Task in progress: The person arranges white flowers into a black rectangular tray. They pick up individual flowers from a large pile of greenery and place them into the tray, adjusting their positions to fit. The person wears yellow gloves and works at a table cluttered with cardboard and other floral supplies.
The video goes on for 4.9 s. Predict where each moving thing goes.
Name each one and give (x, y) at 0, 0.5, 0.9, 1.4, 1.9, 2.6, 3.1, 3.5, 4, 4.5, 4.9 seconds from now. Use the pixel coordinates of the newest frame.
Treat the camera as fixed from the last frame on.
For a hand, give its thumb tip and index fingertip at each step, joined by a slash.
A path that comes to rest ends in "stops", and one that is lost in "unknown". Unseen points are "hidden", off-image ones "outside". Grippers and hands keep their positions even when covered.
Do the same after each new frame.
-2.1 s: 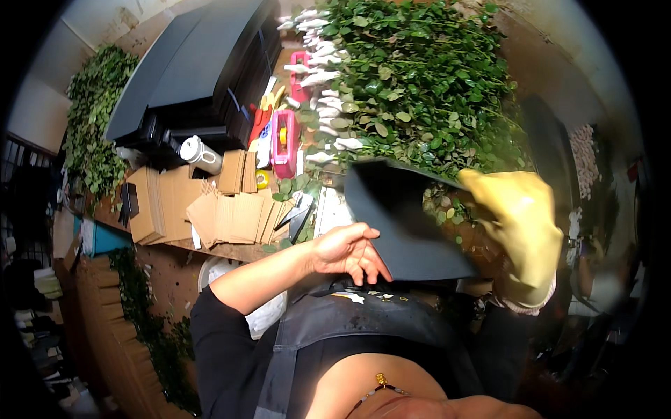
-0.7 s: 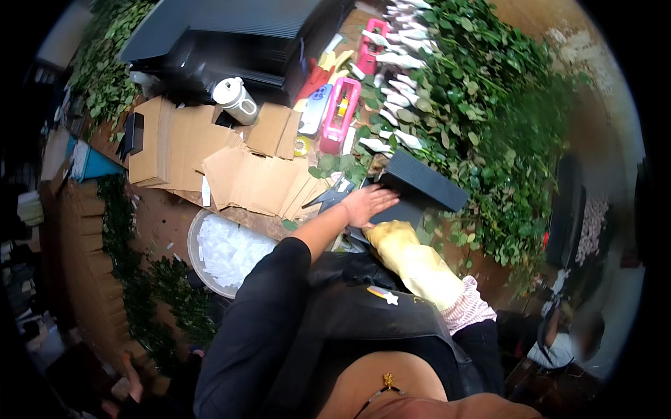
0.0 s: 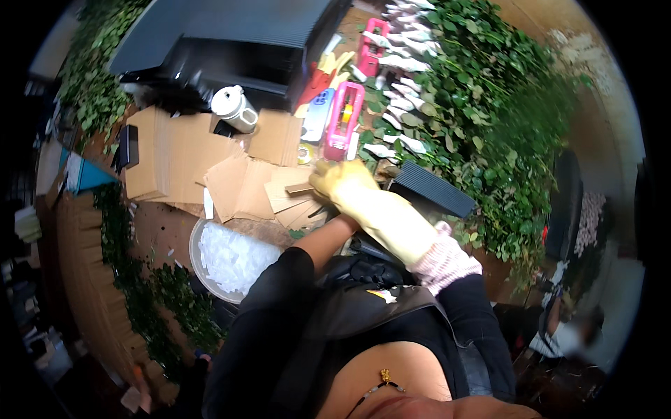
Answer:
black corrugated sheet: (411, 207) (404, 220) (397, 212) (392, 211) (393, 211) (393, 186) (393, 188) (388, 185) (396, 184) stops
brown cardboard piece: (302, 189) (381, 215) (384, 210) (385, 209) (389, 207) (394, 206) (397, 205) (397, 205) (397, 205) hidden hidden
leafy rose with white net: hidden hidden hidden (503, 207) (435, 258) (478, 265) (478, 265) (478, 265) hidden hidden hidden
leafy rose with white net: hidden hidden hidden hidden hidden (443, 226) (424, 238) (424, 238) hidden hidden hidden
leafy rose with white net: hidden hidden hidden hidden hidden hidden (472, 171) (464, 151) (451, 233) (436, 240) (436, 240)
leafy rose with white net: hidden hidden hidden hidden hidden hidden hidden hidden hidden (479, 131) (485, 144)
left hand: (391, 227)/(403, 204) (363, 226)/(375, 204) (372, 218)/(372, 212) (362, 229)/(382, 215) (363, 235)/(378, 213) (363, 236)/(378, 203) (368, 226)/(372, 220) (369, 224)/(372, 217) (374, 223)/(380, 197) (373, 217)/(380, 206) (370, 214)/(375, 205)
right hand: (325, 187)/(323, 183) (387, 217)/(384, 219) (388, 219)/(393, 232) (481, 193)/(484, 183) (445, 267)/(445, 262) (473, 238)/(468, 232) (461, 175)/(460, 170) (464, 164)/(463, 160) (453, 241)/(450, 240) (498, 145)/(508, 136) (510, 176)/(512, 159)

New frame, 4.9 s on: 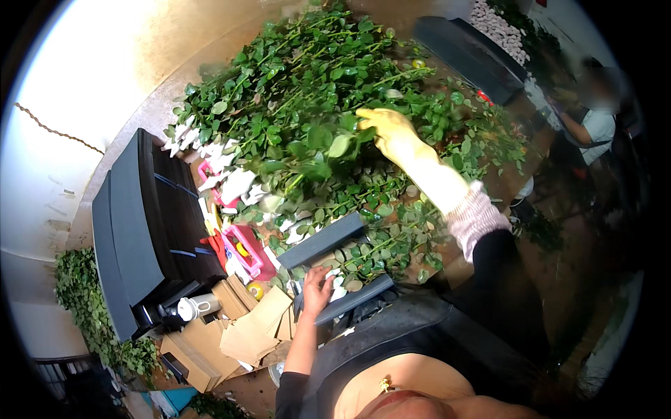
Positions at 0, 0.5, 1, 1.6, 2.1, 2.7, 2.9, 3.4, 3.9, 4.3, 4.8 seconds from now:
leafy rose with white net: (333, 145) (297, 140) hidden hidden hidden hidden hidden hidden hidden hidden hidden
leafy rose with white net: hidden hidden (392, 223) (380, 245) (380, 245) hidden hidden hidden hidden hidden hidden
leafy rose with white net: hidden hidden hidden hidden (331, 150) (378, 143) (354, 209) (368, 236) (380, 224) (384, 227) (385, 235)
white foam net sleeves: hidden hidden hidden hidden hidden hidden hidden (329, 262) (324, 258) (303, 282) (301, 286)
left hand: (332, 280)/(329, 270) (330, 277)/(327, 268) (332, 275)/(314, 261) (330, 278)/(326, 260) (325, 276)/(325, 266) (327, 268)/(323, 256) (322, 271)/(316, 261) (329, 268)/(324, 256) (320, 261)/(314, 260) (306, 271)/(304, 278) (297, 278)/(296, 284)
right hand: (371, 139)/(355, 128) (348, 134)/(338, 126) (426, 221)/(420, 217) (366, 182)/(361, 178) (333, 150)/(330, 147) (379, 142)/(377, 146) (377, 190)/(370, 187) (382, 248)/(371, 233) (347, 253)/(349, 240) (347, 259)/(349, 245) (348, 264)/(350, 249)

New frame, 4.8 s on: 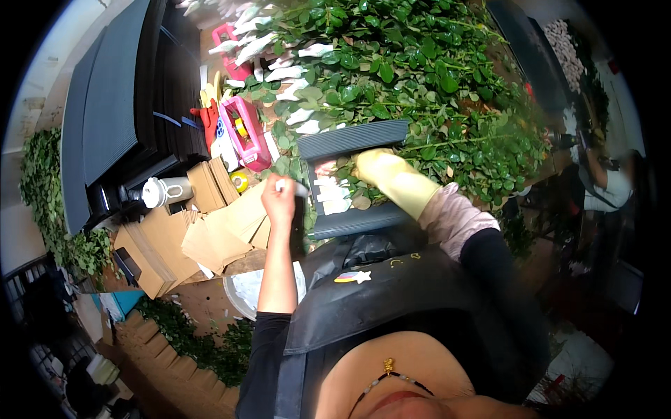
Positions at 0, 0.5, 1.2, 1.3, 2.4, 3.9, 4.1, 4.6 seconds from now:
white foam net sleeves: (294, 189) (289, 194) (321, 206) (320, 205) hidden (284, 185) stops
left hand: (291, 178)/(288, 185) (292, 184)/(291, 190) (333, 212)/(324, 203) (333, 210)/(325, 203) (326, 206)/(316, 172) (338, 201)/(323, 177) (338, 200)/(324, 178) (338, 189)/(324, 178)
right hand: (356, 178)/(360, 162) (355, 184)/(357, 164) (356, 206)/(353, 199) (358, 206)/(355, 199) (358, 205)/(355, 204) (351, 187)/(349, 179) (350, 188)/(344, 183) (347, 179)/(345, 174)

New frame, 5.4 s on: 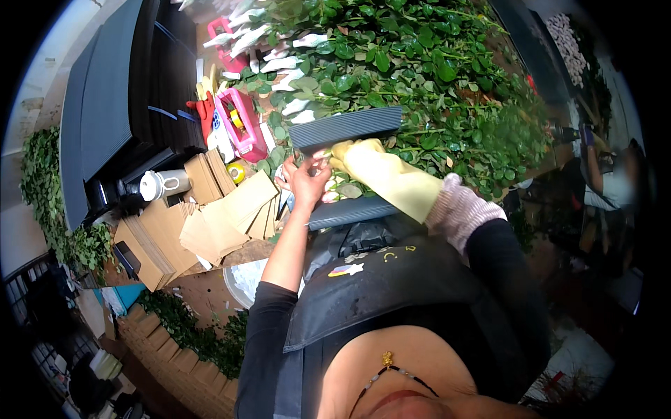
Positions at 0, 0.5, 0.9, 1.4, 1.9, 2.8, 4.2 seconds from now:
black corrugated sheet: (110, 92) (110, 92) (110, 92) (110, 92) (196, 86) (350, 122) (346, 120)
white foam net sleeves: (282, 179) (283, 177) (284, 174) (204, 155) hidden hidden hidden
left hand: (328, 171)/(314, 161) (328, 169)/(318, 161) (331, 169)/(319, 159) (216, 140)/(188, 140) (274, 182)/(282, 166) (322, 187)/(313, 181) (350, 175)/(351, 152)
right hand: (336, 164)/(338, 157) (331, 152)/(331, 142) (331, 161)/(320, 150) (410, 160)/(400, 135) (389, 169)/(346, 147) (360, 192)/(356, 181) (276, 200)/(270, 186)

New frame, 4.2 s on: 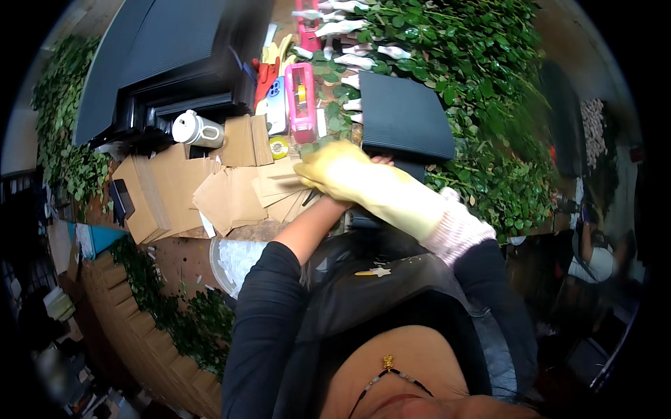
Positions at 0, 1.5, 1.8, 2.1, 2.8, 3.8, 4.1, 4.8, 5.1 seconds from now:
black corrugated sheet: (402, 136) (393, 148) (395, 146) (383, 160) (391, 167) (391, 159) (402, 159) (388, 158) (392, 167)
brown cardboard piece: (290, 178) (368, 178) (371, 178) (360, 182) (367, 182) (362, 182) (372, 178) (361, 180) (366, 182)
leafy rose with white net: hidden hidden hidden (435, 110) (425, 131) hidden hidden hidden hidden
leafy rose with white net: hidden hidden hidden hidden hidden (467, 65) (464, 96) hidden hidden
leafy rose with white net: hidden hidden hidden hidden hidden hidden hidden (435, 65) (456, 130)
left hand: (385, 187)/(393, 166) (366, 190)/(368, 182) (366, 191)/(369, 182) (359, 195)/(361, 186) (364, 193)/(366, 185) (363, 191)/(366, 185) (363, 189)/(366, 183) (360, 191)/(364, 183) (365, 194)/(368, 179)
right hand: (319, 184)/(317, 169) (466, 159)/(464, 151) (446, 114)/(443, 95) (461, 121)/(455, 105) (448, 136)/(448, 124) (492, 80)/(491, 75) (493, 83)/(494, 79) (443, 69)/(442, 51) (453, 130)/(448, 129)

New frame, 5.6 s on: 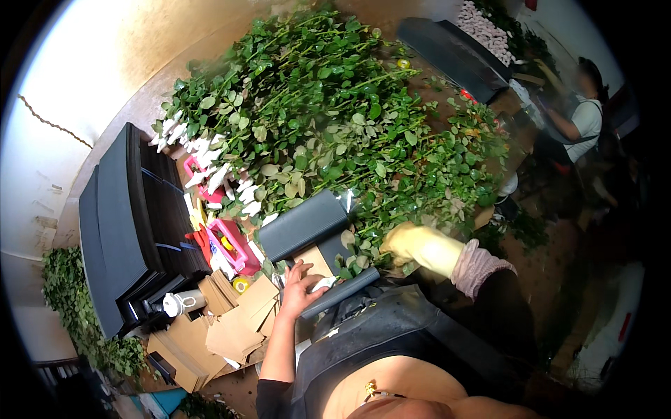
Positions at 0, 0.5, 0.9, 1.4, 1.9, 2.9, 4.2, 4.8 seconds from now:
black corrugated sheet: (312, 240) (311, 242) (311, 234) (305, 238) (294, 237) (307, 237) (306, 238) (292, 230)
leafy rose with white net: (383, 253) (370, 261) hidden hidden hidden hidden hidden hidden
leafy rose with white net: hidden (285, 170) (371, 233) (368, 242) (368, 242) (368, 242) hidden hidden
leafy rose with white net: hidden hidden hidden (303, 154) (336, 219) (367, 235) hidden hidden
leafy rose with white net: hidden hidden hidden hidden hidden hidden (330, 142) (376, 209)
left hand: (324, 292)/(321, 274) (327, 292)/(325, 281) (325, 289)/(306, 259) (320, 284)/(320, 274) (318, 282)/(311, 271) (315, 274)/(310, 264) (316, 272)/(304, 257) (306, 267)/(294, 258)
right hand: (396, 256)/(383, 249) (294, 157)/(291, 139) (377, 236)/(380, 238) (320, 160)/(319, 154) (347, 205)/(341, 204) (334, 151)/(325, 150) (365, 138)/(352, 134) (359, 234)/(361, 231)

